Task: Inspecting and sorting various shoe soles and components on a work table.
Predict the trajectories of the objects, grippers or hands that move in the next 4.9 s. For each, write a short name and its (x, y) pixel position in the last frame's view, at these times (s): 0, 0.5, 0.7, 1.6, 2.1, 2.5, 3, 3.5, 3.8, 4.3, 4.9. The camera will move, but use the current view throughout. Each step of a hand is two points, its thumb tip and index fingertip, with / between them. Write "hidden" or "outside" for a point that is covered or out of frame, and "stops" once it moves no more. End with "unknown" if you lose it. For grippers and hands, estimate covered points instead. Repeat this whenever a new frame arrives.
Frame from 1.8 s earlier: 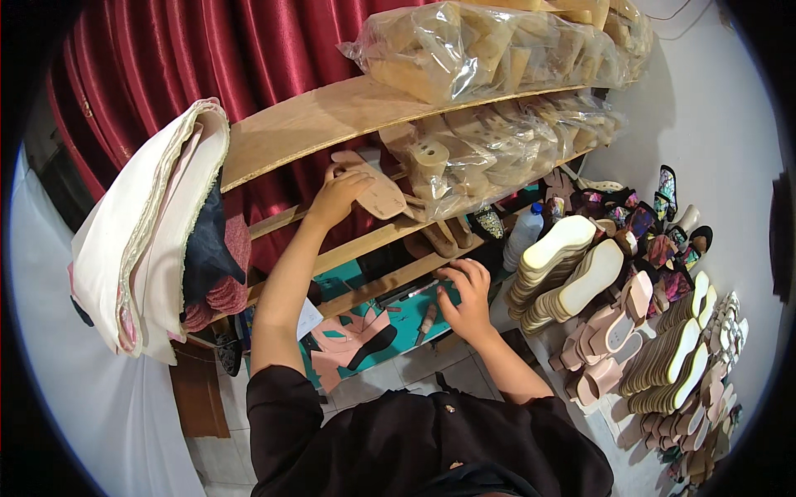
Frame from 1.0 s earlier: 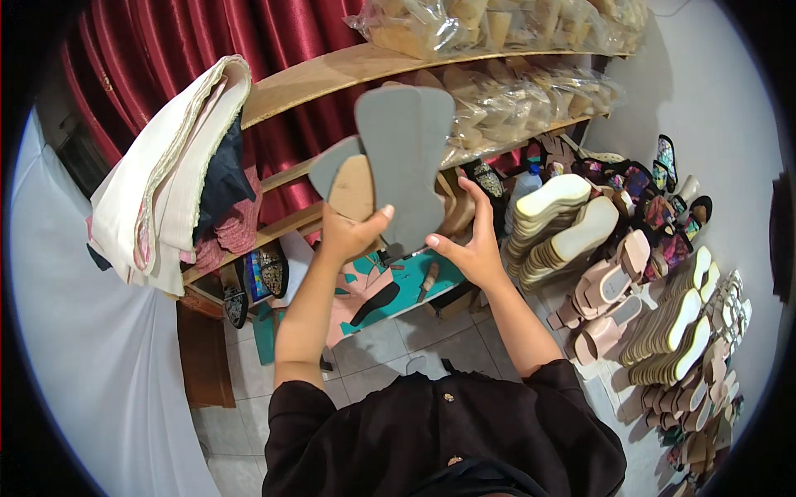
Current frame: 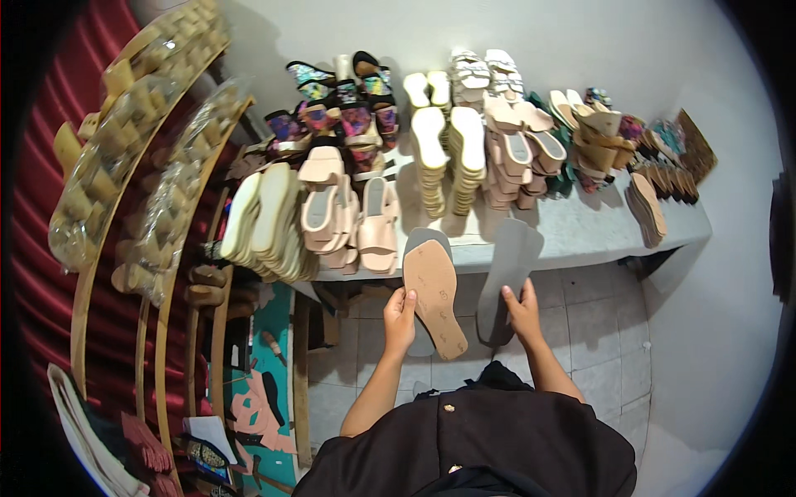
tan sole with grey reverse: (434, 296) (559, 260) (567, 246) (572, 220) (579, 220) (586, 217) (604, 220) (595, 216) (618, 201) (641, 199) (617, 223)
grey sole with tan reverse: (422, 292) (550, 261) (560, 248) (591, 226) (604, 215) (618, 207) (607, 221) (597, 220) (619, 204) (642, 202) (616, 225)
pair of grey and tan soles: (507, 280) (610, 227) (627, 204) (627, 204) (627, 204) (627, 204) (627, 204) (627, 204) (621, 209) (612, 217) (595, 226)
left hand: (413, 292)/(419, 289) (541, 244)/(542, 248) (551, 233)/(550, 237) (569, 225)/(559, 217) (581, 215)/(568, 215) (584, 213)/(584, 213) (616, 226)/(597, 222) (608, 223)/(578, 222) (619, 208)/(603, 209) (605, 239)/(581, 224) (574, 260)/(563, 226)
right hand: (505, 288)/(508, 277) (599, 233)/(615, 229) (593, 227)/(611, 212) (599, 237)/(591, 236) (611, 228)/(601, 223) (613, 232)/(615, 217) (606, 242)/(601, 225) (603, 264)/(603, 235) (618, 241)/(629, 217) (644, 235)/(653, 213) (616, 255)/(625, 235)

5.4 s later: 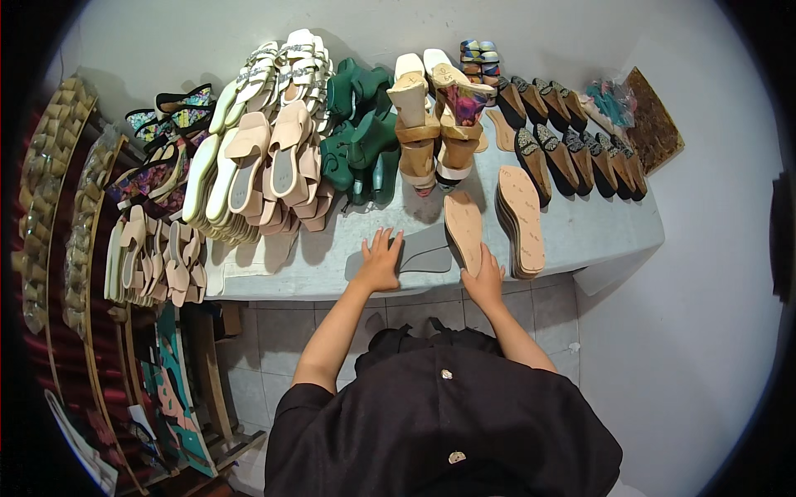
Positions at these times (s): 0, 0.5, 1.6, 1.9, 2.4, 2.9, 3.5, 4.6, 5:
tan sole with grey reverse: (465, 234) (429, 245) (444, 246) (443, 248) (473, 235) (468, 236) (468, 236) (468, 236) hidden
grey sole with tan reverse: (463, 237) (423, 250) (472, 241) (450, 247) (473, 239) (468, 244) (468, 244) hidden hidden
pair of grey and tan soles: (405, 253) (388, 259) (388, 259) (388, 259) (403, 254) (396, 260) (383, 256) (459, 242) (466, 234)
left hand: (400, 280)/(401, 233) (437, 253)/(440, 249) (433, 235)/(438, 232) (439, 237)/(432, 227) (423, 258)/(397, 227) (382, 285)/(385, 240) (367, 274)/(335, 253) (444, 225)/(416, 208) (446, 231)/(426, 222)
right hand: (466, 274)/(486, 244) (442, 294)/(454, 264) (475, 271)/(472, 259) (465, 273)/(469, 249) (466, 269)/(476, 245) (415, 280)/(414, 241) (412, 275)/(414, 259) (452, 289)/(467, 254) (462, 274)/(477, 251)

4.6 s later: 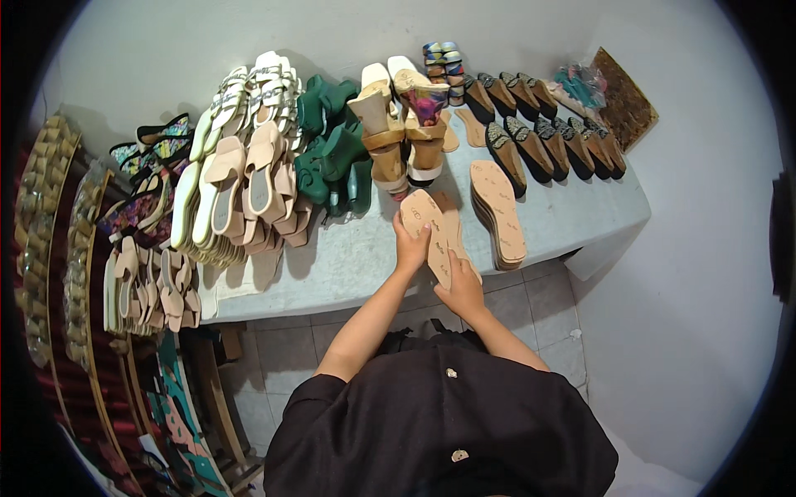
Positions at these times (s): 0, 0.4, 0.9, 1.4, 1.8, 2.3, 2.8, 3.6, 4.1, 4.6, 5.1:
pair of grey and tan soles: (437, 240) (445, 232) (444, 229) (445, 230) (453, 227) stops
stack of pink patterned insoles: hidden hidden hidden hidden hidden hidden hidden (128, 487) (128, 487) (128, 487) outside
stack of pink patterned insoles: hidden hidden hidden hidden hidden hidden hidden (111, 463) (111, 463) (111, 463) (139, 475)
left hand: (423, 226)/(395, 213) (426, 232)/(406, 226) (431, 236)/(420, 236) (439, 240)/(428, 236) (448, 244)/(433, 233) (414, 262)/(408, 248) (374, 299)/(372, 300) (233, 397)/(233, 400) (193, 431)/(186, 436) (118, 443)/(114, 447) unknown
right hand: (437, 288)/(448, 251) (447, 272)/(459, 249) (448, 276)/(459, 249) (448, 272)/(457, 250) (450, 271)/(461, 246) (441, 273)/(446, 251) (411, 292)/(408, 278) (253, 375)/(243, 367) (187, 400)/(178, 396) (110, 413)/(105, 408) (121, 463)/(114, 452)

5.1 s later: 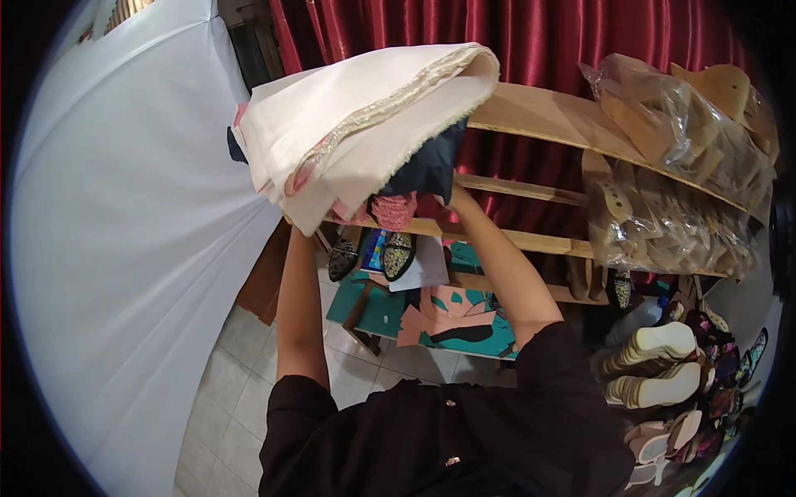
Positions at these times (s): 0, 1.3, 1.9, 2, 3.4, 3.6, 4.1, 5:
stack of pink patterned insoles: (348, 209) (419, 263) outside outside hidden hidden hidden hidden
stack of pink patterned insoles: (394, 207) (477, 266) outside outside hidden hidden hidden hidden
left hand: (317, 201)/(311, 188) (419, 274)/(414, 248) outside/(580, 462) outside/(582, 477) unknown
right hand: (415, 183)/(433, 168) (473, 284)/(519, 261) outside outside unknown

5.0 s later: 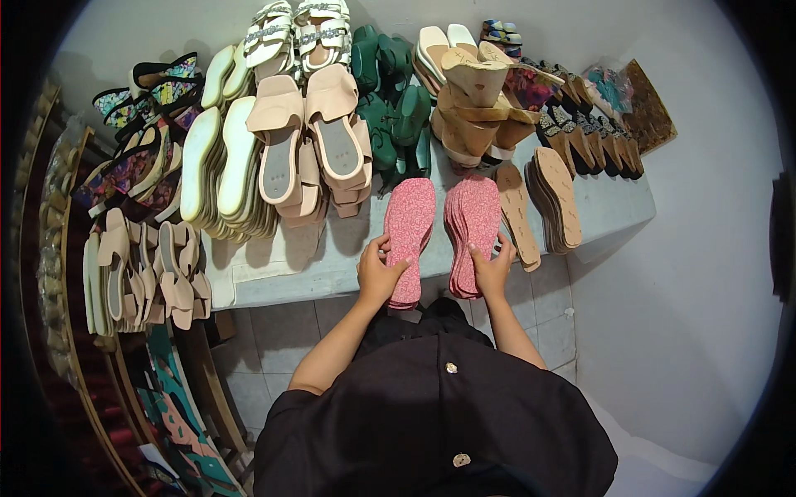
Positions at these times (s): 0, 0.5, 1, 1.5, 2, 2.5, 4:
left hand: (408, 261)/(386, 237) (386, 252)/(382, 236) (392, 252)/(388, 245) (395, 251)/(392, 249) (394, 245)/(390, 245) (381, 241)/(377, 239) (381, 226)/(380, 218)
right hand: (471, 247)/(499, 234) (416, 265)/(426, 232) (397, 270)/(414, 228) (399, 272)/(419, 227) (408, 268)/(423, 222) (397, 273)/(409, 229) (417, 285)/(411, 242)

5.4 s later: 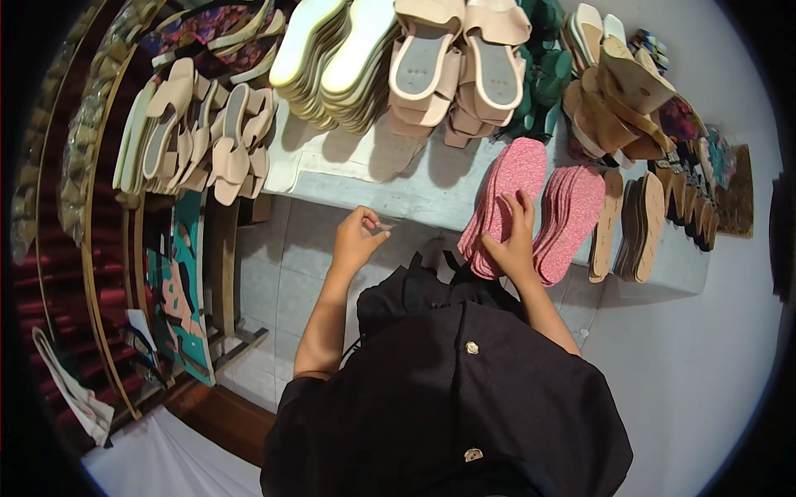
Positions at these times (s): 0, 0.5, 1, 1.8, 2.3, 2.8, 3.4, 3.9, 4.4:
stack of pink patterned insoles: (501, 209) (500, 210) (502, 208) (513, 209) (518, 202) stops
stack of pink patterned insoles: (567, 222) (567, 222) (567, 222) (582, 228) (615, 244) stops
single pink insole with tan backing: hidden hidden hidden (508, 204) (513, 202) (536, 192) (561, 184) stops
single pink insole with tan backing: hidden hidden hidden (574, 223) (574, 220) (577, 208) (574, 193) (566, 191) (564, 189)
left hand: (386, 232)/(375, 225) (392, 227)/(383, 221) (397, 235)/(392, 222) (503, 241)/(495, 198) (502, 230)/(495, 195) (528, 203)/(526, 190) (557, 226)/(550, 190) (548, 230)/(551, 205) (560, 232)/(547, 199)
right hand: (489, 234)/(506, 198) (489, 235)/(504, 200) (486, 235)/(504, 197) (556, 239)/(587, 231) (556, 241)/(584, 241) (566, 240)/(576, 226) (559, 236)/(572, 212) (556, 239)/(567, 211) (544, 257)/(565, 240)

